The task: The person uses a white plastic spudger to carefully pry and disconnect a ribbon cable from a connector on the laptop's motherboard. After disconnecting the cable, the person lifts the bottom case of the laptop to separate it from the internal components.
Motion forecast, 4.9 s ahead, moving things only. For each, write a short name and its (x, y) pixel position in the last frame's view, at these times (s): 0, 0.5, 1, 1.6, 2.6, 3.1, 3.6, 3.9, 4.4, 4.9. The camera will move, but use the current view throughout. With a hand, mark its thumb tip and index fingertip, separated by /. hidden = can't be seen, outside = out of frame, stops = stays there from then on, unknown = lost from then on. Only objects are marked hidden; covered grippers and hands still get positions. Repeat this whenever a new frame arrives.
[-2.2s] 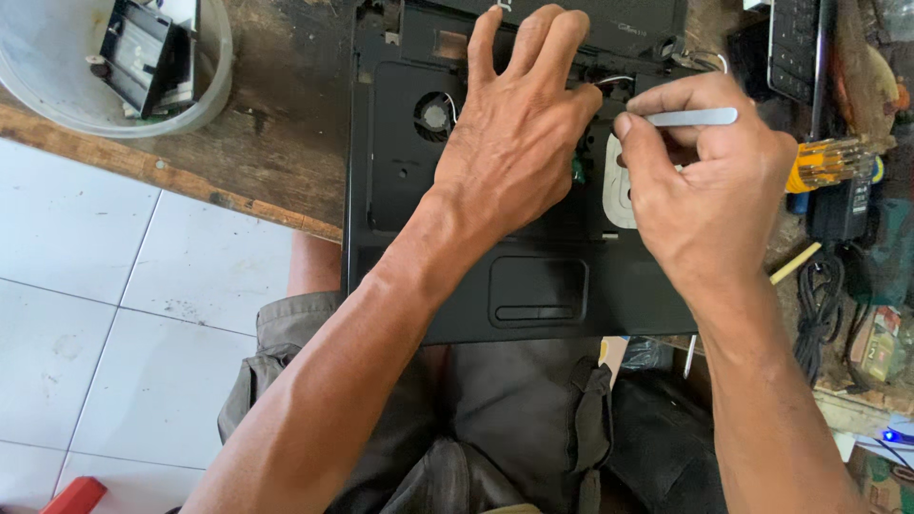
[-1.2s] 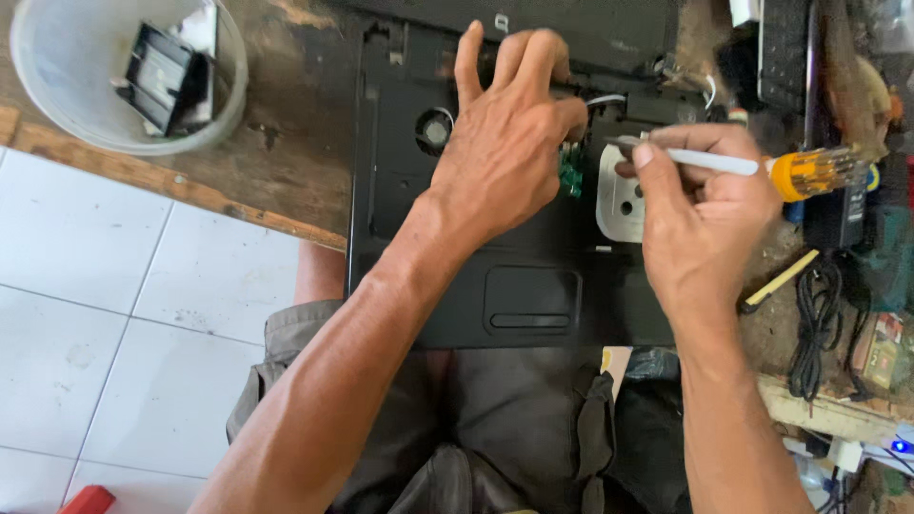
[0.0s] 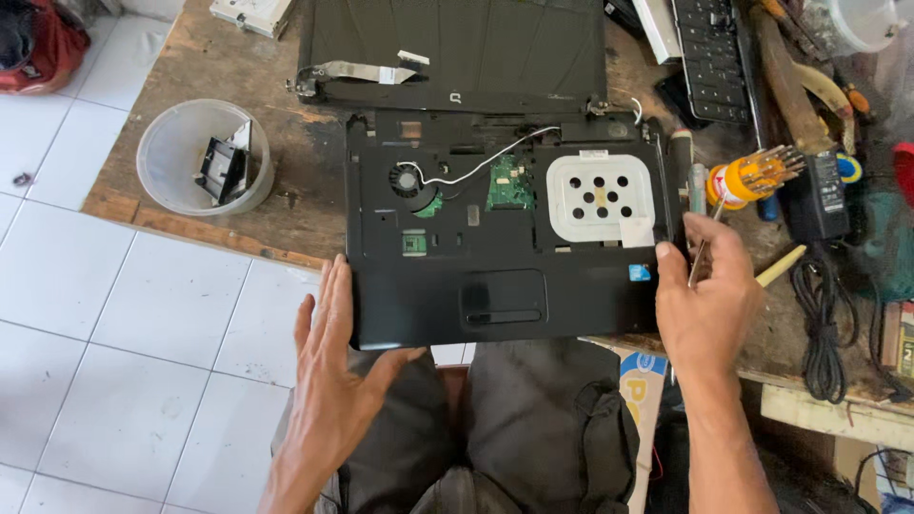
metal tweezers: (703, 246) (701, 252) (729, 259) (719, 282) hidden hidden hidden hidden (736, 268) (742, 269)
black laptop palmrest cover: (510, 226) (507, 224) (511, 224) (514, 222) (536, 179) (539, 170) (532, 181) (529, 186) (517, 221) (518, 229)
left hand: (414, 355)/(344, 268) (412, 354)/(354, 277) (395, 356)/(356, 299) (393, 353)/(353, 307) (374, 270)/(302, 215) (375, 249)/(316, 210) (379, 274)/(308, 218) (378, 282)/(311, 224) (393, 355)/(325, 279) (395, 369)/(352, 320)
right hand: (672, 255)/(690, 225) (666, 265)/(686, 233) (692, 261)/(710, 236) (681, 284)/(704, 256) (850, 227)/(800, 210) (868, 225)/(800, 198) (828, 251)/(784, 223) (807, 265)/(775, 230) (703, 297)/(724, 268) (711, 298)/(725, 277)

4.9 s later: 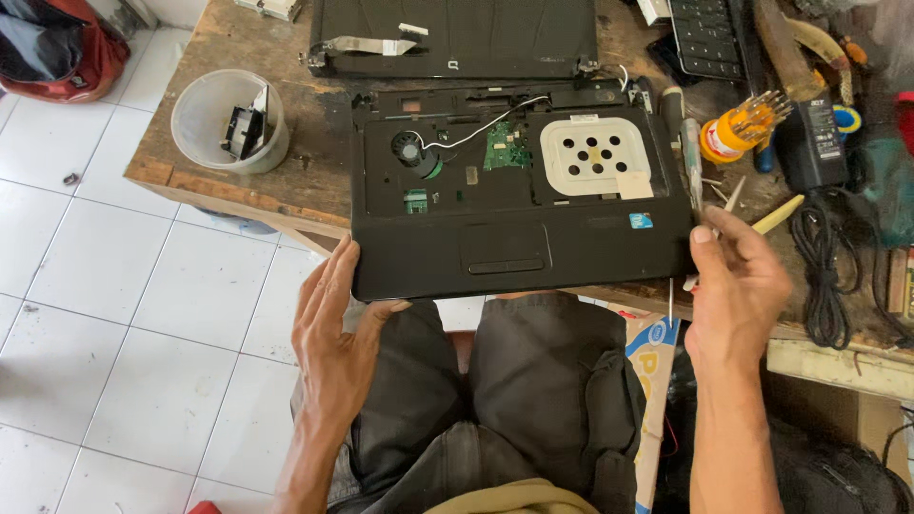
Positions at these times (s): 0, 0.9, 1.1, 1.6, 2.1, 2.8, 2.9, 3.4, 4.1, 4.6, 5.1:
metal tweezers: (728, 208) (728, 212) (730, 210) (750, 177) (745, 177) (791, 162) (796, 155) (716, 136) (616, 112) (474, 166) (632, 129)
black laptop palmrest cover: (514, 188) (521, 193) (519, 194) (549, 209) (553, 219) (541, 177) (540, 174) (506, 199) stops
thin white wire: (481, 128) (481, 128) (481, 128) (481, 128) (481, 128) (481, 128) (481, 128) (481, 128) (481, 128) (476, 142) (576, 106)
thin black wire: hidden hidden hidden hidden hidden hidden hidden hidden (567, 122) (575, 117) (583, 112)
left hand: (396, 303)/(355, 254) (401, 322)/(369, 278) (405, 334)/(373, 293) (455, 378)/(436, 348) (473, 396)/(452, 361) (384, 284)/(362, 258) (382, 283)/(364, 258) (383, 322)/(358, 292) (366, 307)/(345, 278) stops
right hand: (699, 239)/(713, 219) (702, 247)/(723, 215) (704, 248)/(727, 213) (731, 217)/(745, 180) (731, 216)/(734, 180) (814, 167)/(793, 153) (814, 184)/(797, 163) (651, 188)/(645, 162) (595, 148)/(593, 142) (490, 176)/(498, 176) (618, 144)/(615, 138)

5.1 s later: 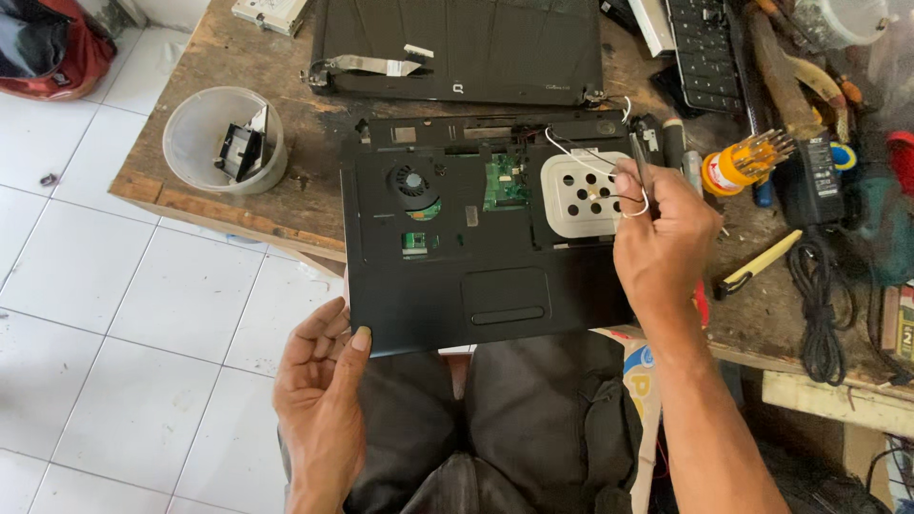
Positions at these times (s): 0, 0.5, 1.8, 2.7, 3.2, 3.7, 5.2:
metal tweezers: (641, 168) (581, 144) (564, 151) (568, 150) (535, 162) (514, 181) (525, 173)
thin white wire: (607, 167) (549, 172) (521, 181) (527, 185) (518, 173) (517, 171) (519, 179)
thin black wire: (593, 148) hidden (580, 217) (584, 212) (544, 203) hidden hidden
right hand: (628, 183)/(624, 175) (569, 162)/(563, 156) (550, 189)/(548, 179) (560, 189)/(552, 175) (532, 198)/(525, 194) (545, 210)/(518, 182) (539, 221)/(526, 148)

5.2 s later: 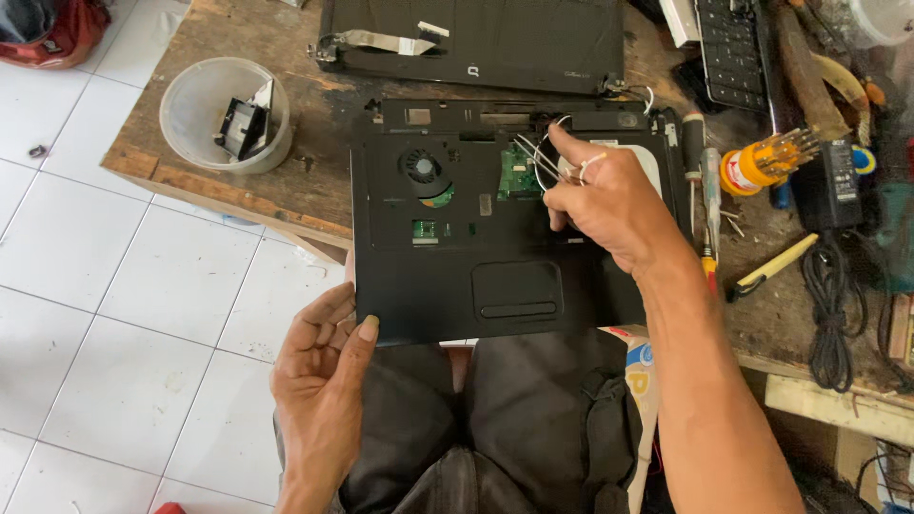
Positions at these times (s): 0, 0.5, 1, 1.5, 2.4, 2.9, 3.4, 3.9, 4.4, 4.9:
metal tweezers: (546, 160) (585, 185) (587, 223) (602, 231) (585, 180) (578, 185) (585, 177) (588, 192) (579, 195) (555, 174)
thin white wire: (541, 166) (545, 177) (546, 190) (546, 190) (559, 184) (553, 175) (555, 174) (557, 178) (557, 177) (549, 171)
thin black wire: hidden hidden (580, 242) (561, 193) hidden hidden hidden hidden hidden hidden
left hand: (369, 333)/(349, 295) (368, 329)/(353, 297) (416, 311)/(390, 265) (536, 263)/(534, 242) (554, 250)/(561, 235) (548, 259)/(550, 239) (551, 259)/(553, 246) (552, 273)/(556, 250) (555, 272)/(554, 242) (552, 273)/(547, 243)
right hand: (559, 212)/(547, 134) (574, 218)/(572, 194) (578, 237)/(574, 219) (588, 246)/(588, 228) (553, 219)/(560, 219) (574, 216)/(577, 213) (565, 207)/(568, 214) (580, 218)/(578, 214) (569, 232)/(572, 221) (551, 213)/(552, 203)

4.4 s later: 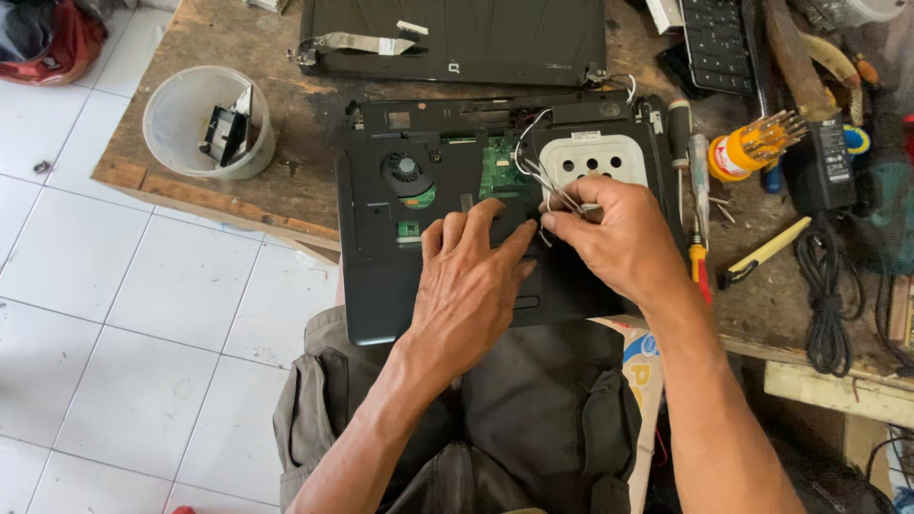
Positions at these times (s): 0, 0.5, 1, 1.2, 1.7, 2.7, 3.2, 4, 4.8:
metal tweezers: (554, 188) (528, 168) (550, 162) (555, 160) (557, 168) (555, 193) (554, 187) (557, 194) (562, 180)
thin white wire: (531, 171) (523, 166) (530, 161) (529, 159) (531, 165) (527, 172) (525, 171) (517, 175) (510, 171)
left hand: (530, 266)/(528, 236) (527, 268)/(522, 238) (523, 253)/(517, 222) (531, 234)/(520, 210) (539, 239)/(530, 229) (525, 233)/(527, 241) (505, 235)/(514, 222) (516, 238)/(519, 246) (517, 239)/(520, 243)
right hand: (546, 226)/(549, 215) (527, 208)/(528, 198) (523, 205)/(534, 193) (524, 202)/(540, 194) (528, 204)/(545, 203) (536, 224)/(549, 232) (541, 207)/(558, 216) (541, 229)/(550, 228) (538, 214)/(549, 212)

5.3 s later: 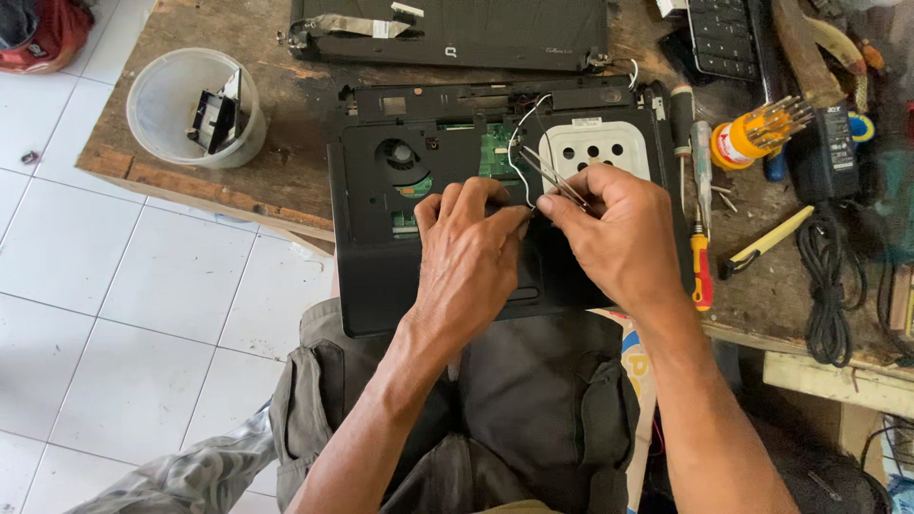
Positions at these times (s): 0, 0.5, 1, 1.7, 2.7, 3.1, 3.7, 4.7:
metal tweezers: (554, 177) (554, 173) (547, 172) (553, 166) (565, 185) (606, 178) (582, 198) (529, 167)
thin white wire: (511, 157) (510, 156) (507, 154) (503, 140) (520, 129) (530, 136) (521, 140) (502, 128)
thin black wire: hidden hidden hidden hidden (547, 138) (558, 165) (558, 165) hidden
left hand: (518, 231)/(526, 230) (529, 224)/(524, 223) (524, 227)/(521, 231) (518, 211)/(521, 222) (515, 207)/(518, 160) (520, 215)/(531, 182) (537, 209)/(529, 219) (468, 327)/(493, 250)
right hand: (546, 205)/(555, 205) (548, 200)/(560, 202) (540, 205)/(549, 204) (540, 199)/(546, 201) (543, 193)/(547, 185) (578, 199)/(584, 195) (561, 217)/(567, 211) (530, 197)/(531, 200)

